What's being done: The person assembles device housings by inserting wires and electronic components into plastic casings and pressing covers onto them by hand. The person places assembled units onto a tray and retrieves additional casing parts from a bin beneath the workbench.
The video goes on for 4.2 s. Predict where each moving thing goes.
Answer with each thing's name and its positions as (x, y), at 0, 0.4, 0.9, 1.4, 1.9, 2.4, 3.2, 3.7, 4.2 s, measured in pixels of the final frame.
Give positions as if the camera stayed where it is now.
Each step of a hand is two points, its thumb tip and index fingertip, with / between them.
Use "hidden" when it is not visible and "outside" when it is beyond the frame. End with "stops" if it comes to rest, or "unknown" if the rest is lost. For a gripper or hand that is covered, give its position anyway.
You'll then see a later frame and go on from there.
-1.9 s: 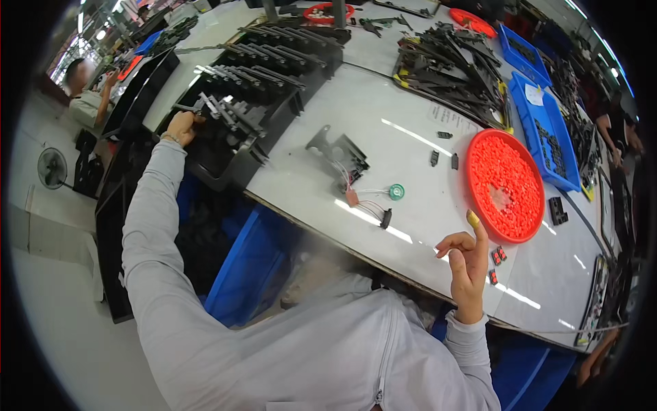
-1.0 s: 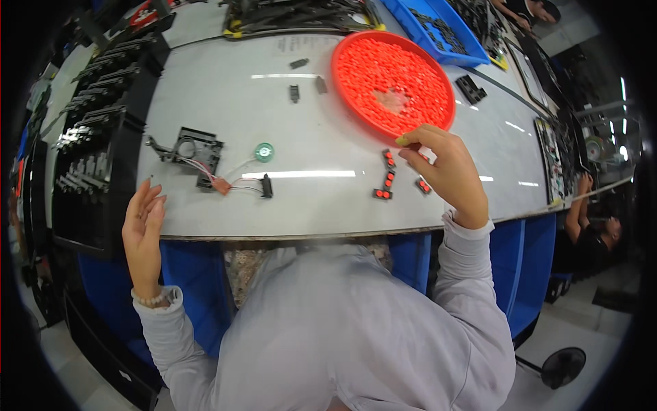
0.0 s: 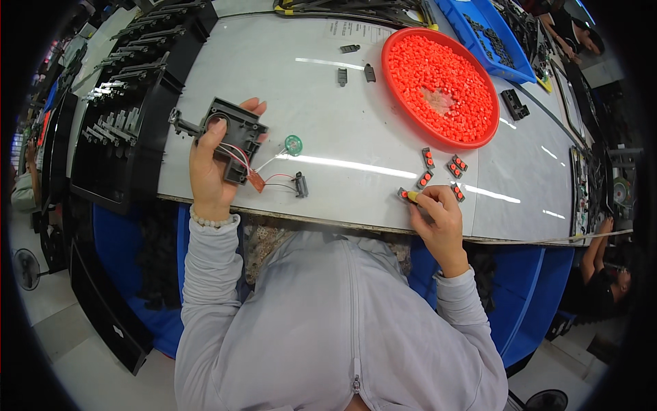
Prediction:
open gray casing with hinged arm: (234, 134) (296, 158) (315, 162) (314, 163) (306, 157) (299, 152) (290, 151) (303, 157) (309, 162)
small gray block with two red buttons: (407, 195) (355, 179) (343, 175) (341, 171) (340, 167) (337, 159) (328, 152) (344, 162) hidden
round green wired speaker: (294, 145) hidden hidden hidden (332, 190) hidden hidden hidden hidden
small brown wired circuit board: (257, 181) hidden hidden hidden hidden hidden (340, 189) (367, 181) (354, 177)
small black wired switch: (301, 185) (331, 197) hidden hidden hidden hidden hidden (403, 191) (387, 203)
left hand: (220, 120)/(238, 105) (296, 161)/(296, 131) (332, 184)/(315, 145) (314, 170)/(309, 136) (290, 153)/(294, 117) (300, 149)/(291, 99) (302, 154)/(283, 97) (320, 161)/(308, 107) (334, 170)/(318, 115)
right hand: (415, 206)/(417, 194) (376, 191)/(376, 184) (359, 196)/(362, 187) (351, 192)/(351, 184) (347, 197)/(351, 165) (319, 225)/(316, 206) (346, 199)/(353, 176) (368, 182)/(380, 166) (368, 175)/(373, 162)

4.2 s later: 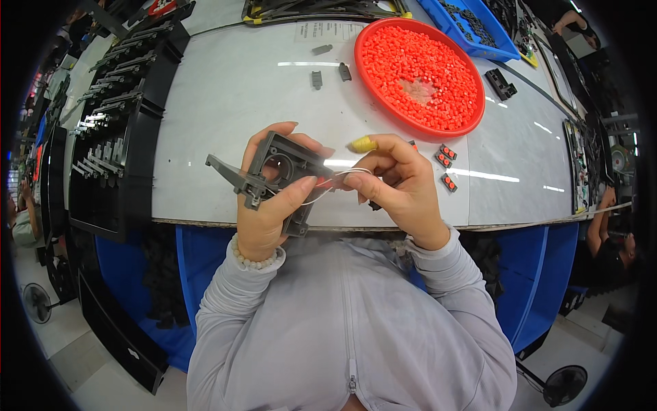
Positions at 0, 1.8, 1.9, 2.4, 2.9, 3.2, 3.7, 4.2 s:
open gray casing with hinged arm: (286, 175) (290, 173) (287, 172) (292, 172) (291, 175) (294, 177) (296, 181) (301, 178)
left hand: (312, 179)/(292, 126) (297, 194)/(293, 120) (290, 200)/(291, 121) (306, 202)/(297, 121) (301, 229)/(291, 124) (298, 235)/(292, 127) (313, 231)/(291, 131) (306, 217)/(297, 129)
right hand: (348, 180)/(353, 166) (346, 185)/(355, 168) (343, 185)/(349, 169) (344, 183)/(348, 167) (341, 182)/(343, 165) (336, 185)/(344, 168) (335, 187)/(340, 165) (332, 188)/(335, 165)

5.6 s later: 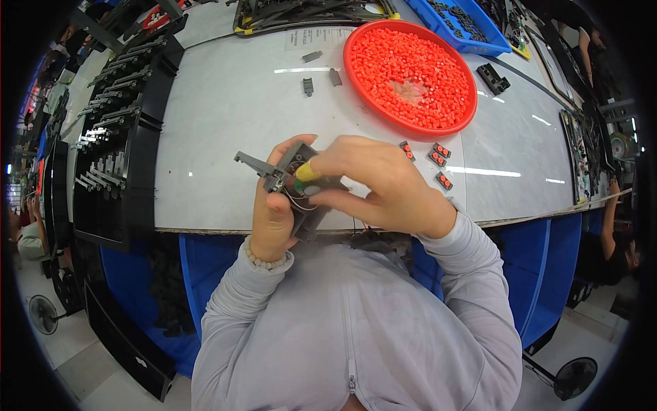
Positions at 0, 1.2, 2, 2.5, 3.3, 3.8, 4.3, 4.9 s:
open gray casing with hinged arm: (305, 185) (304, 183) (287, 171) (288, 167) (275, 173) (278, 175) (250, 182) (248, 191)
round green wired speaker: (305, 185) (299, 168) (285, 161) (288, 155) (261, 167) (265, 169) (236, 178) (237, 188)
small brown wired circuit board: hidden hidden hidden hidden (309, 160) (310, 163) (281, 166) (279, 175)
small black wired switch: hidden hidden hidden hidden (347, 179) (336, 195) (318, 195) (317, 192)
left hand: (272, 205)/(308, 138) (306, 176)/(314, 141) (291, 158)/(295, 128) (291, 153)/(294, 126) (271, 162)/(256, 129) (276, 166)/(260, 130) (245, 172)/(228, 136) (245, 184)/(226, 146)
right hand: (323, 204)/(311, 179) (322, 182)/(313, 160) (308, 193)/(308, 187) (319, 194)/(306, 187) (343, 190)/(352, 189) (339, 199)/(340, 203) (344, 205)/(356, 186) (333, 198)/(321, 191)

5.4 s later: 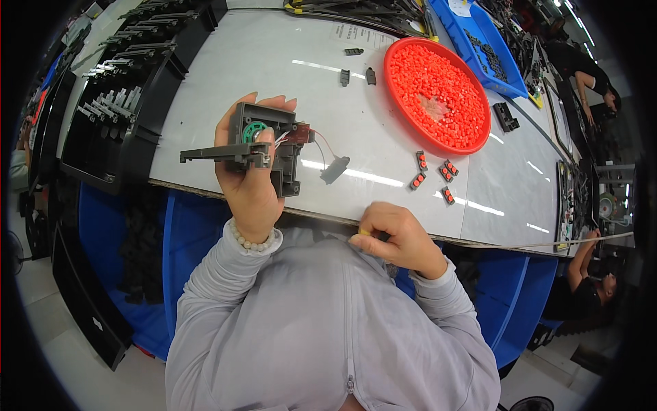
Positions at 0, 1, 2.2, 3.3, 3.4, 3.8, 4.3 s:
open gray casing with hinged arm: (267, 142) (274, 148) (295, 153) (311, 162) (309, 162) (310, 168) (312, 169)
round green wired speaker: (256, 135) (266, 141) (284, 146) (310, 156) (308, 157) stops
small brown wired circuit board: (301, 134) (309, 140) (330, 151) (342, 159) (342, 160) (342, 162) (345, 167)
small black wired switch: (335, 170) (341, 179) (332, 185) hidden hidden hidden (323, 199)
left hand: (266, 133)/(255, 94) (276, 137)/(262, 102) (295, 143)/(285, 105) (321, 155)/(306, 121) (320, 156)/(305, 122) (321, 160)/(307, 124) (315, 159)/(308, 122)
right hand: (360, 234)/(366, 225) (342, 170)/(346, 157) (339, 183)/(335, 188) (341, 185)/(326, 184) (340, 185)/(326, 186) (336, 184)/(330, 194) (335, 188)/(317, 174)

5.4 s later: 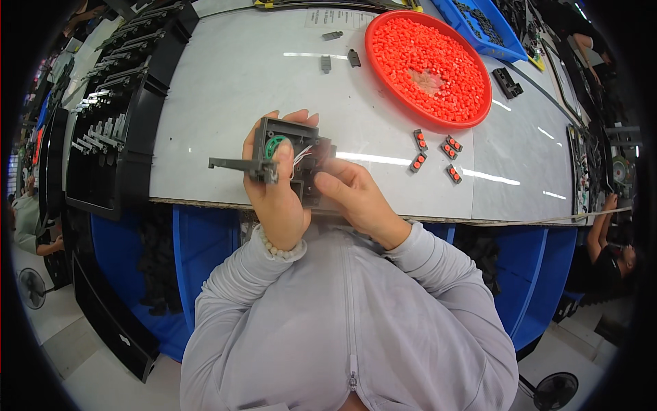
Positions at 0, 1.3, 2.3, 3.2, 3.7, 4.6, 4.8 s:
open gray casing with hinged arm: (288, 155) (291, 156) (292, 142) (255, 150) (263, 161) (276, 170) (286, 177)
gray plastic cover: (506, 83) (506, 83) (507, 81) (338, 148) (313, 133) (323, 153) (323, 153)
small gray block with two red buttons: hidden hidden (330, 145) (289, 146) hidden hidden hidden
round green wired speaker: (277, 148) (286, 149) (281, 126) (242, 135) (245, 151) (262, 157) (273, 164)
small brown wired circuit board: (323, 150) hidden (323, 139) (282, 143) (292, 154) (305, 174) hidden
small black wired switch: (311, 187) hidden (301, 170) (264, 175) (279, 185) (288, 199) hidden
left hand: (284, 143)/(277, 111) (292, 147)/(279, 116) (271, 118)/(293, 103) (233, 129)/(251, 114) (245, 147)/(254, 120) (232, 151)/(275, 125) (229, 148)/(293, 129)
right hand: (320, 175)/(300, 169) (345, 172)/(318, 151) (507, 89)/(513, 79) (362, 139)/(362, 143) (315, 148)/(324, 111) (329, 144)/(313, 113) (303, 162)/(276, 153)

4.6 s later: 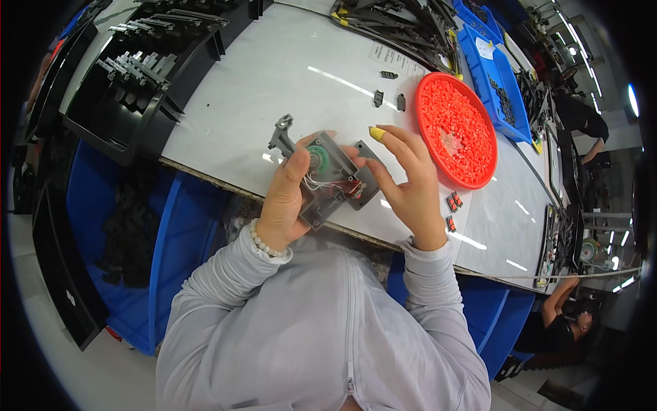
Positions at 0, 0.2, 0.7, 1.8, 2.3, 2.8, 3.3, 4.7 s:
open gray casing with hinged arm: (325, 176) (333, 186) (329, 185) (335, 195) (335, 190) (307, 165) (312, 167) (312, 180)
gray plastic cover: (365, 175) (365, 175) (365, 175) hidden hidden (357, 169) (343, 183) (326, 182)
round green wired speaker: (316, 159) (326, 169) (348, 192) (337, 175) (328, 172) (299, 151) hidden hidden
small brown wired circuit board: (352, 188) hidden hidden hidden hidden (336, 173) hidden hidden
small black wired switch: (328, 207) hidden hidden hidden hidden (316, 197) hidden hidden
left hand: (297, 143)/(332, 135) (294, 140)/(346, 145) (295, 140)/(345, 147) (314, 145)/(355, 161) (308, 141)/(350, 150) (239, 135)/(312, 121) (251, 155)/(328, 130) (266, 158)/(335, 157)
right hand: (370, 169)/(371, 138) (353, 177)/(341, 161) (353, 201)/(348, 177) (350, 176)/(357, 170) (346, 178)/(342, 166) (351, 188)/(364, 149) (348, 207)/(356, 153) (321, 246)/(365, 159)

